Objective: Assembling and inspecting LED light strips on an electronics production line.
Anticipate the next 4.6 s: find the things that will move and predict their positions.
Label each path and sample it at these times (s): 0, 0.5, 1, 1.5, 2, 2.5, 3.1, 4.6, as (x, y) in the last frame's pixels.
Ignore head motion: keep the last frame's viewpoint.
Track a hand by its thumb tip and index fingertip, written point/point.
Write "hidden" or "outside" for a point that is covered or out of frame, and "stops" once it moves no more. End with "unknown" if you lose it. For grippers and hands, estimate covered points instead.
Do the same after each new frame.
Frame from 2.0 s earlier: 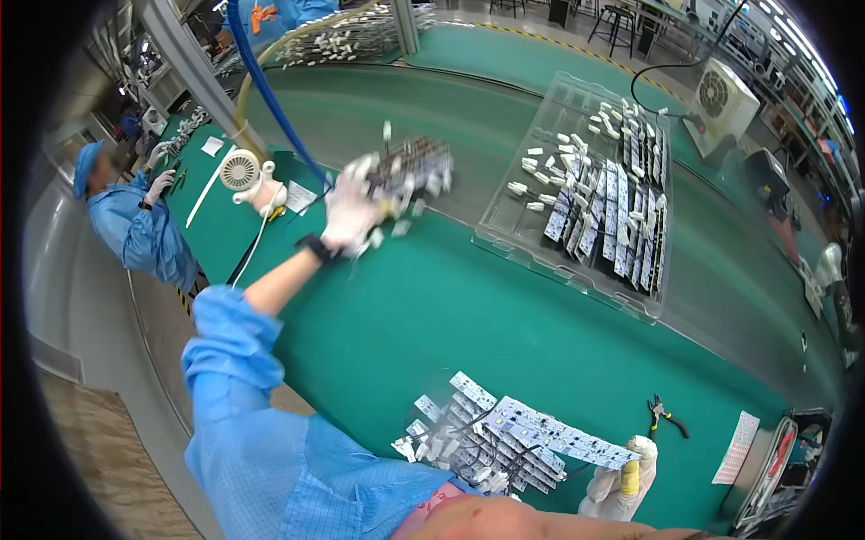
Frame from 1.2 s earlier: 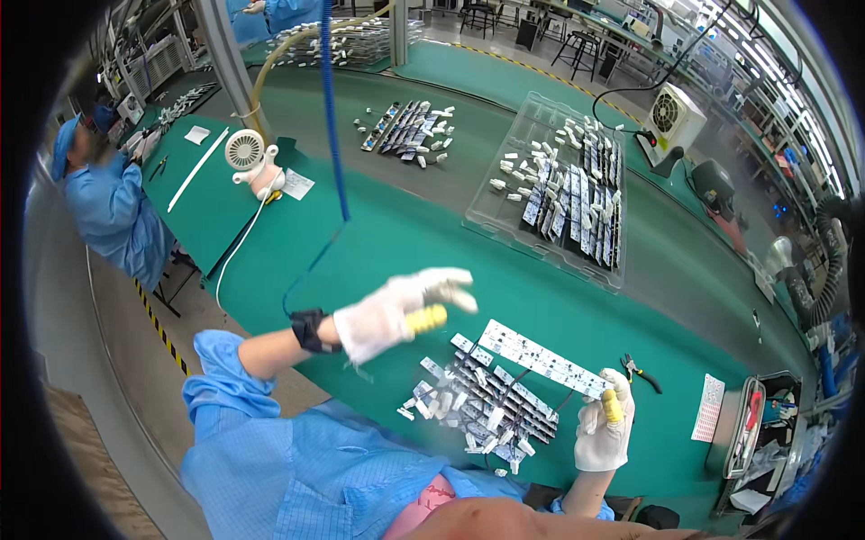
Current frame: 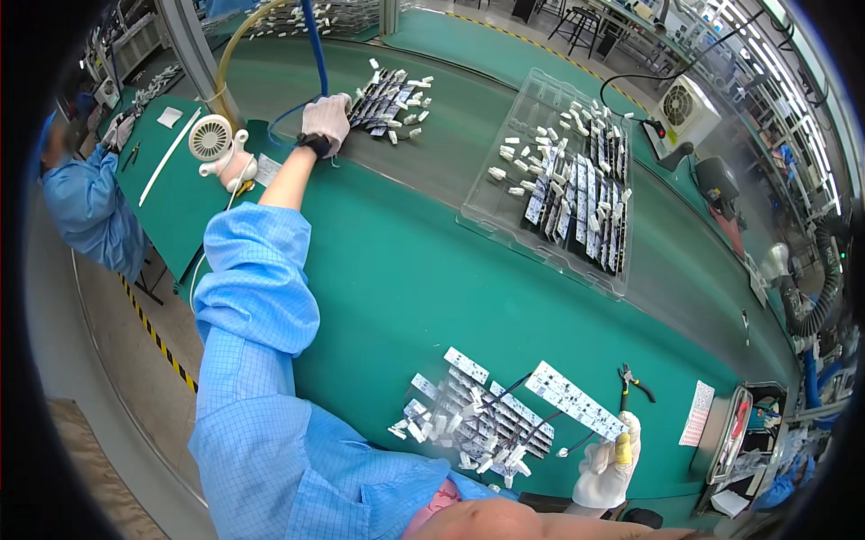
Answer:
bunch of wired LED boards: (388, 103) (372, 130) stops
long white LED strip: (576, 402) (550, 412) (524, 416) (511, 425) (499, 425) (506, 431) (495, 430) (494, 420)
left hand: (338, 107)/(343, 108) (389, 185)/(403, 162) (453, 434)/(464, 378) (441, 425)/(444, 375) (417, 406)/(414, 354) (429, 441)/(433, 389) (423, 440)/(425, 385) (408, 407)/(414, 354)
right hand: (626, 431)/(624, 416) (621, 437)/(618, 418) (612, 430)/(606, 406) (598, 445)/(597, 426) (581, 451)/(581, 425) (592, 443)/(595, 414) (590, 444)/(590, 420) (579, 445)/(577, 416)

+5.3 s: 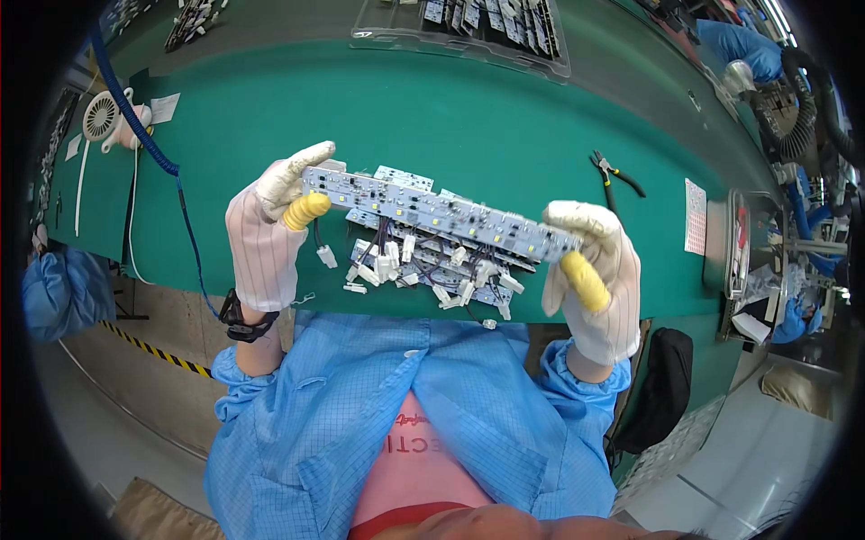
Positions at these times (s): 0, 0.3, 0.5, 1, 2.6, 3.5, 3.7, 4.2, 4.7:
long white LED strip: (435, 212) (443, 218) (441, 213) (442, 213) (436, 202) (248, 160) stops
medium white LED strip: hidden hidden hidden hidden hidden (489, 223) (493, 275) (473, 227) (469, 237)
left hand: (335, 195)/(322, 149) (363, 251)/(351, 183) (347, 225)/(346, 168) (324, 166)/(324, 139) (284, 175)/(310, 160) (219, 155)/(224, 124) (293, 246)/(330, 165) (408, 254)/(399, 207) (402, 278)/(394, 210)
right hand: (569, 250)/(555, 213) (575, 210)/(554, 189) (579, 216)/(559, 193) (571, 268)/(542, 220) (575, 198)/(530, 216) (519, 249)/(515, 221) (534, 279)/(523, 247) (558, 227)/(545, 196) (558, 237)/(550, 209)

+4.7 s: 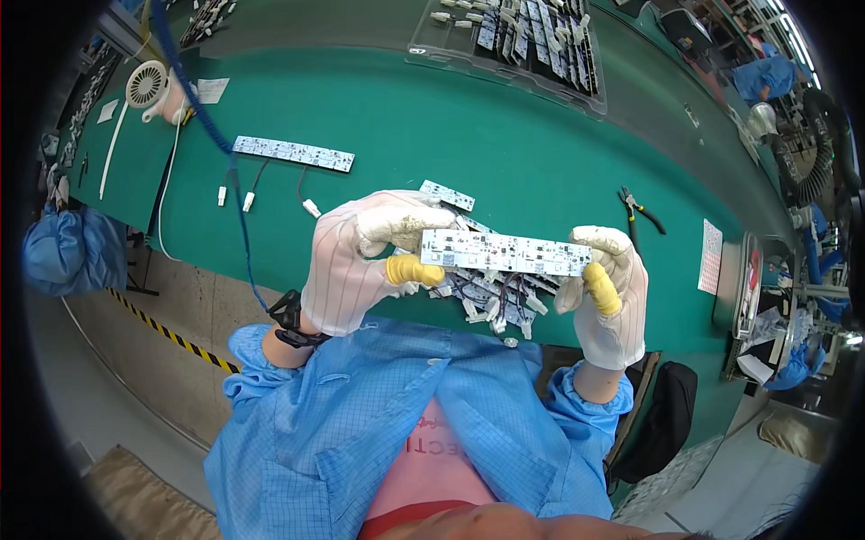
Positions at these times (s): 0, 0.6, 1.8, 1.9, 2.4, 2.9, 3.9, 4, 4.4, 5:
medium white LED strip: (506, 252) (485, 249) (508, 242) (500, 230) (500, 233) (473, 225) (475, 226) (481, 226) (490, 232) (479, 222)
left hand: (442, 283)/(439, 219) (429, 256)/(420, 205) (457, 290)/(448, 214) (443, 255)/(431, 194) (438, 255)/(434, 192) (415, 199)/(406, 162) (415, 216)/(409, 167) (407, 229)/(418, 190) (407, 225)/(408, 193) (396, 197)/(423, 186)
right hand: (586, 260)/(579, 234) (577, 261)/(569, 237) (576, 244)/(567, 216) (574, 248)/(566, 217) (576, 246)/(570, 213) (563, 279)/(547, 226) (546, 259)/(548, 213) (553, 247)/(546, 218) (560, 255)/(553, 253) (568, 228)/(538, 230)

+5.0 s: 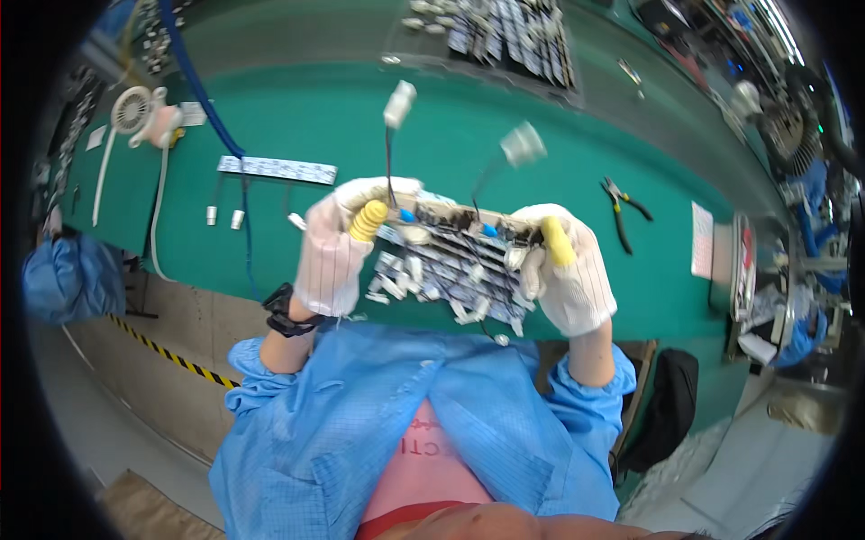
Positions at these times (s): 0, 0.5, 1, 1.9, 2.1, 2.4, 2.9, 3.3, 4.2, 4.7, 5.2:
medium white LED strip: (462, 221) (242, 165) (271, 150) stops
short white LED board: (629, 72) (629, 72) (622, 64) (485, 257) (477, 280) (510, 261) (423, 191) (515, 161) (505, 174) (519, 176) (523, 188)
small pink and black brush: hidden hidden hidden hidden hidden hidden hidden (697, 173) (544, 206) (538, 206) (533, 213)
left hand: (378, 201)/(405, 189) (215, 142)/(221, 136) (226, 146)/(234, 119) (460, 266)/(452, 217) (455, 288)/(449, 224) (455, 276)/(451, 209) (358, 190)/(360, 162) (430, 175)/(442, 138) (448, 191)/(460, 153) (450, 189)/(463, 154) (457, 199)/(469, 161)
right hand: (549, 221)/(521, 225) (513, 128)/(521, 100) (623, 72)/(627, 57) (488, 289)/(501, 197) (497, 296)/(504, 225) (494, 281)/(503, 220) (742, 249)/(742, 255) (697, 198)/(700, 174) (560, 217)/(544, 191) (562, 219)/(547, 196) (567, 225)/(550, 200)

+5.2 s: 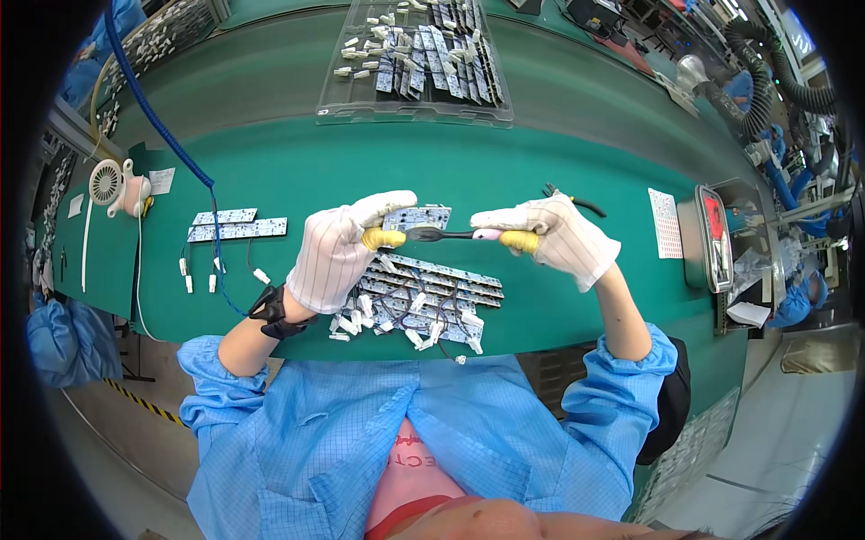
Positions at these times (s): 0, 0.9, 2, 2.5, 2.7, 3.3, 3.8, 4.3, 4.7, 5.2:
short white LED board: (416, 219) (392, 207) (395, 267) (404, 277) (406, 279) (392, 277) (394, 281) (393, 268) (268, 211) (270, 208)
small pink and black brush: (469, 235) (584, 157) hidden hidden hidden hidden hidden hidden hidden hidden
short white LED board: (374, 238) (374, 238) (374, 238) (374, 238) (374, 238) (374, 238) (374, 238) (374, 238) (371, 239) (403, 292)
left hand: (391, 236)/(394, 198) (378, 225)/(374, 185) (378, 300)/(367, 249) (375, 308)/(357, 264) (379, 315)/(363, 265) (373, 303)/(361, 251) (372, 304)/(355, 258) (347, 281)/(347, 261) (255, 219)/(254, 200) (392, 339)/(382, 271)
right hand: (504, 239)/(483, 219) (597, 175)/(585, 168) (422, 283)/(426, 231) (417, 299)/(431, 247) (420, 299)/(434, 248) (419, 300)/(428, 249) (423, 304)/(433, 253) (421, 276)/(427, 264) (383, 229)/(382, 209) (415, 298)/(416, 262)

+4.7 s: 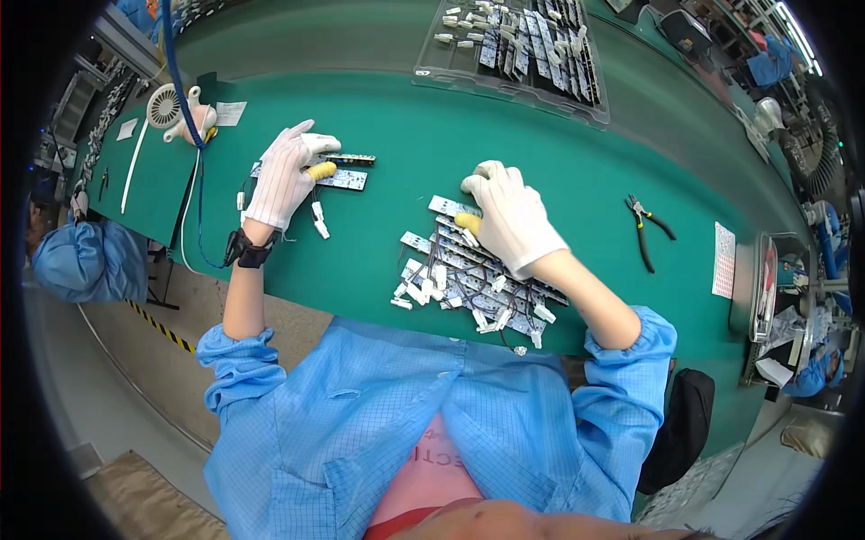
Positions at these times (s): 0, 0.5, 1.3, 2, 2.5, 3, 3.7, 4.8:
short white LED board: (456, 209) (495, 269) (501, 261) (500, 258) (499, 260) (495, 262) (295, 145) (300, 141)
left hand: (332, 165)/(334, 145) (472, 314)/(476, 242) (476, 289)/(467, 237) (470, 282)/(466, 229) (459, 289)/(464, 230) (438, 267)/(452, 238) (266, 146)/(280, 125) (443, 267)/(435, 213)
right hand: (468, 201)/(471, 182) (504, 277)/(508, 241) (529, 282)/(528, 239) (526, 289)/(531, 234) (523, 292)/(531, 237) (541, 262)/(528, 266) (548, 279)/(549, 255) (630, 250)/(614, 234)

